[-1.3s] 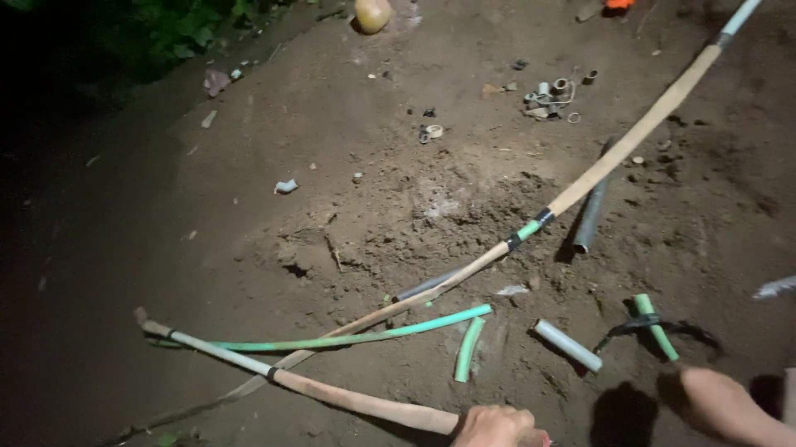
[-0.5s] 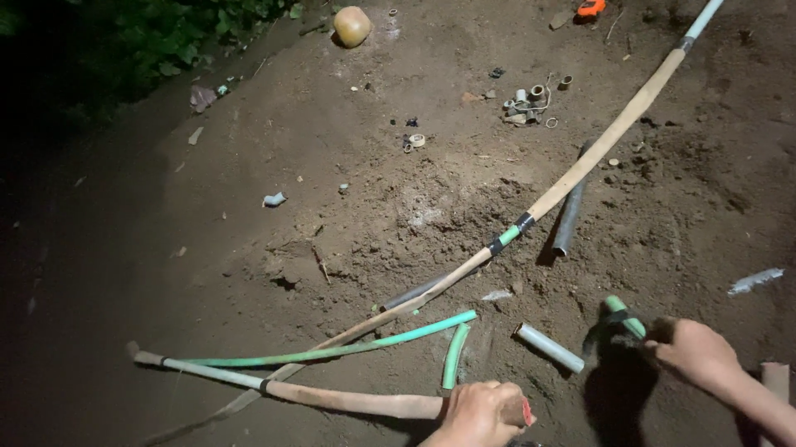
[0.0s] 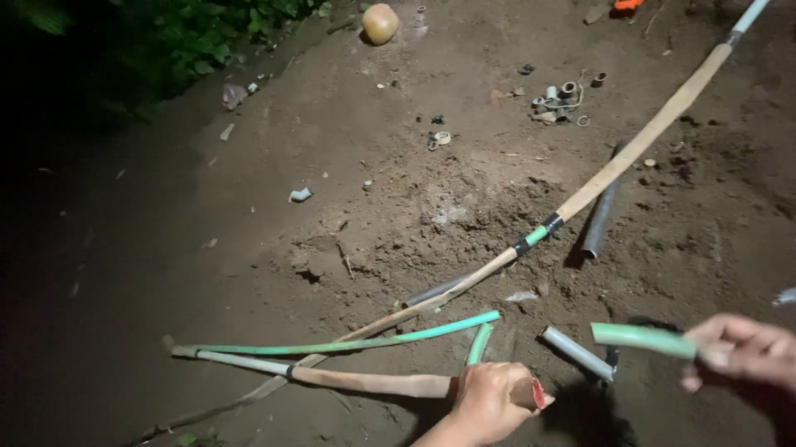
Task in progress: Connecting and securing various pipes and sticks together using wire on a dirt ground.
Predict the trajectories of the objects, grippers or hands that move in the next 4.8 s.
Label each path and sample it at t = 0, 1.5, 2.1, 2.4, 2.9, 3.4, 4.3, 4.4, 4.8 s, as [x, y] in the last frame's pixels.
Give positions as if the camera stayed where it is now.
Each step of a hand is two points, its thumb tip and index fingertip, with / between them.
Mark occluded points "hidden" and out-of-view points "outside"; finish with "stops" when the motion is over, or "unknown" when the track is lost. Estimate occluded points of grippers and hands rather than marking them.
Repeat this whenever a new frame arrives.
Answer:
short green pipe piece: [644, 339] [558, 416] [560, 407] [560, 412] [559, 421] [557, 436] [575, 413] stops
left hand: [546, 400]/[527, 398] [539, 424]/[532, 416] [537, 412]/[535, 394] [536, 413]/[537, 404] [536, 427]/[539, 411] [536, 446]/[537, 427] [529, 402]/[520, 395] [533, 396]/[518, 397] [536, 400]/[524, 403]
right hand: [708, 357]/[682, 348] [596, 434]/[566, 402] [592, 423]/[569, 405] [594, 429]/[567, 405] [599, 434]/[580, 413] [588, 445]/[572, 427] [584, 427]/[558, 403] [578, 424]/[553, 402] [573, 424]/[550, 404]

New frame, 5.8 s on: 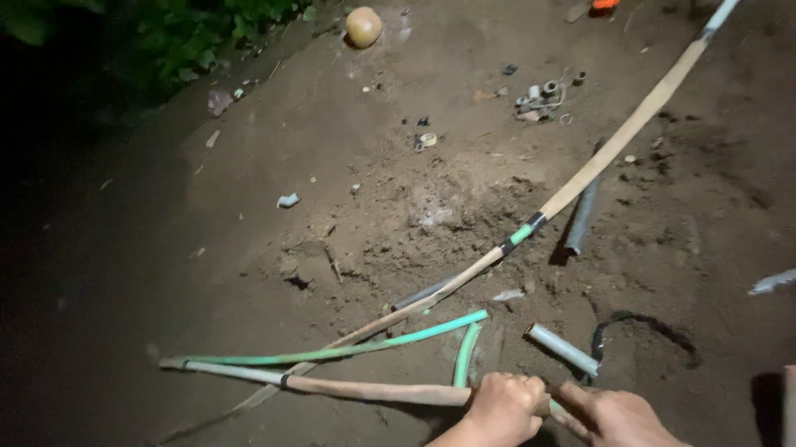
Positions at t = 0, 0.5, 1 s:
short green pipe piece: [566, 417] [564, 398] [573, 389]
left hand: [537, 412]/[532, 397] [518, 401]/[506, 386] [513, 397]/[507, 382]
right hand: [565, 418]/[567, 408] [563, 403]/[558, 390] [580, 400]/[562, 397]

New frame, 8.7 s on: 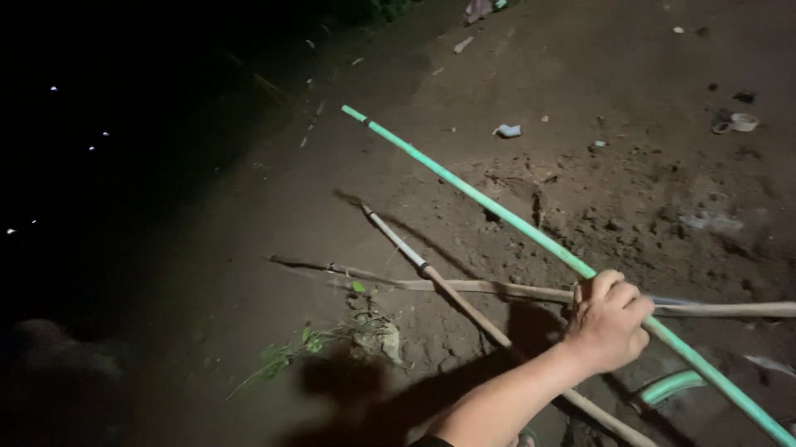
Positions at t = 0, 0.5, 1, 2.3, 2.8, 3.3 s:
long green pipe: [585, 271] [503, 401] outside outside outside [519, 440]
left hand: [639, 325]/[644, 313] [522, 419]/[515, 410] outside outside outside outside

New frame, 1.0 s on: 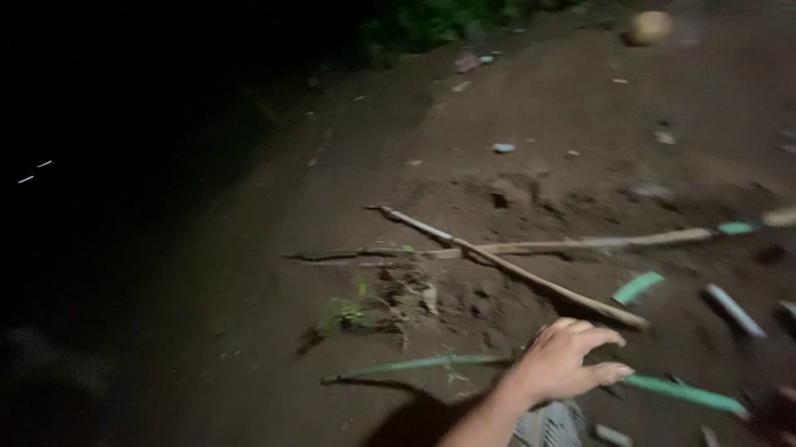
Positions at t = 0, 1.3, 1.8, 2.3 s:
long green pipe: [535, 365] [532, 375] [514, 389] [501, 387]
left hand: [619, 379]/[615, 347] [605, 351]/[603, 354] [629, 391]/[622, 388] [631, 385]/[625, 383]
right hand: [735, 414]/[743, 411] outside unknown

